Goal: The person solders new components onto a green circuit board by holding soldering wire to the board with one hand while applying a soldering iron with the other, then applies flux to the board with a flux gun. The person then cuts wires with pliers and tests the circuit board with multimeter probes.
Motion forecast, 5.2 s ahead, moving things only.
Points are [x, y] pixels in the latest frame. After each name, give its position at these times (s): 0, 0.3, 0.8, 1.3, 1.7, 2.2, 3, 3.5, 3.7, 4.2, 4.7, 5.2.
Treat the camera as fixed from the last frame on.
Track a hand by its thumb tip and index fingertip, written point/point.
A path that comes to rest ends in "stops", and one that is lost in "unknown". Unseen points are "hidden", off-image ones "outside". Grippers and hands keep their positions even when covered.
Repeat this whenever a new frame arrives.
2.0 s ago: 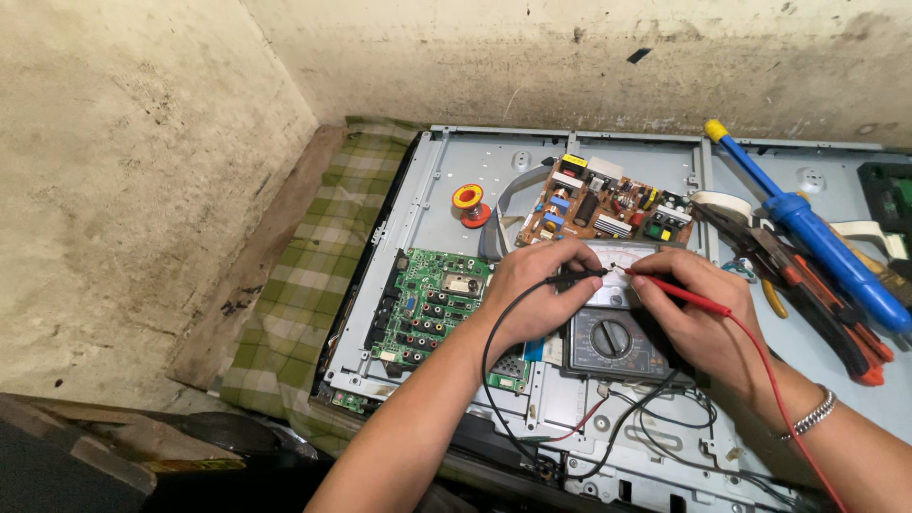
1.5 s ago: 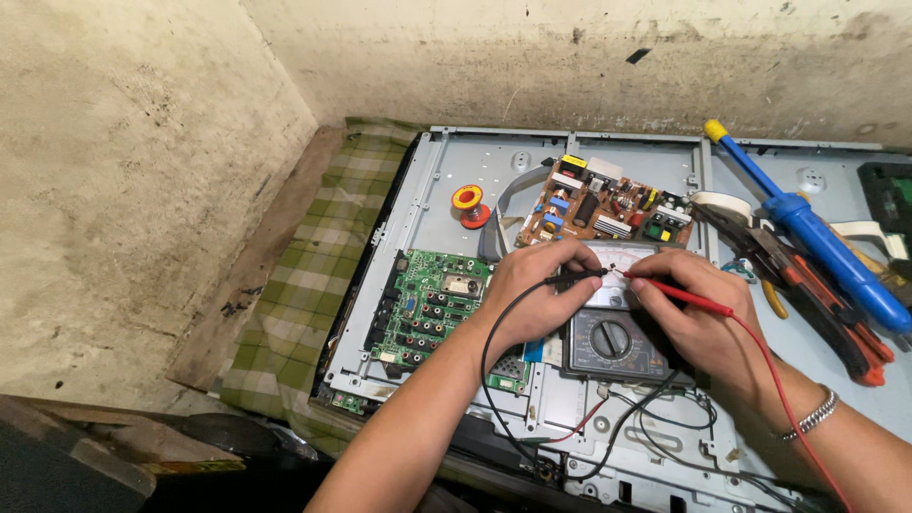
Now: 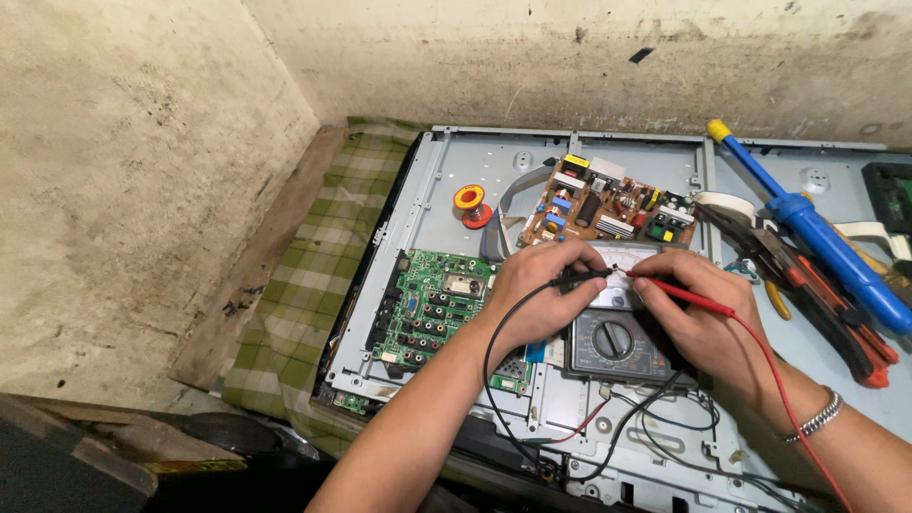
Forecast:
black multimeter probe: [583, 275] [582, 275] [583, 275] [585, 276] [583, 277] [583, 276] [585, 276] [586, 273] [580, 276] [581, 279] [619, 312] hidden
red multimeter probe: [684, 294] [684, 294] [683, 294] [688, 296] [686, 297] [686, 296] [686, 296] [686, 296] [682, 295] [680, 296] [725, 270] [678, 252]
left hand: [599, 285]/[596, 270] [598, 283]/[595, 269] [598, 283]/[595, 270] [601, 284]/[598, 270] [599, 285]/[596, 270] [599, 284]/[596, 271] [602, 284]/[599, 270] [600, 281]/[597, 267] [596, 283]/[592, 271] [598, 284]/[595, 271] [615, 323]/[654, 287] [624, 278]/[608, 262]
right hand: [637, 282]/[637, 277] [637, 283]/[637, 278] [637, 281]/[637, 278] [642, 284]/[640, 275] [639, 286]/[637, 279] [639, 285]/[636, 280] [638, 285]/[636, 280] [638, 286]/[636, 278] [635, 284]/[635, 278] [633, 284]/[631, 277] [684, 249]/[687, 240] [698, 246]/[690, 222]

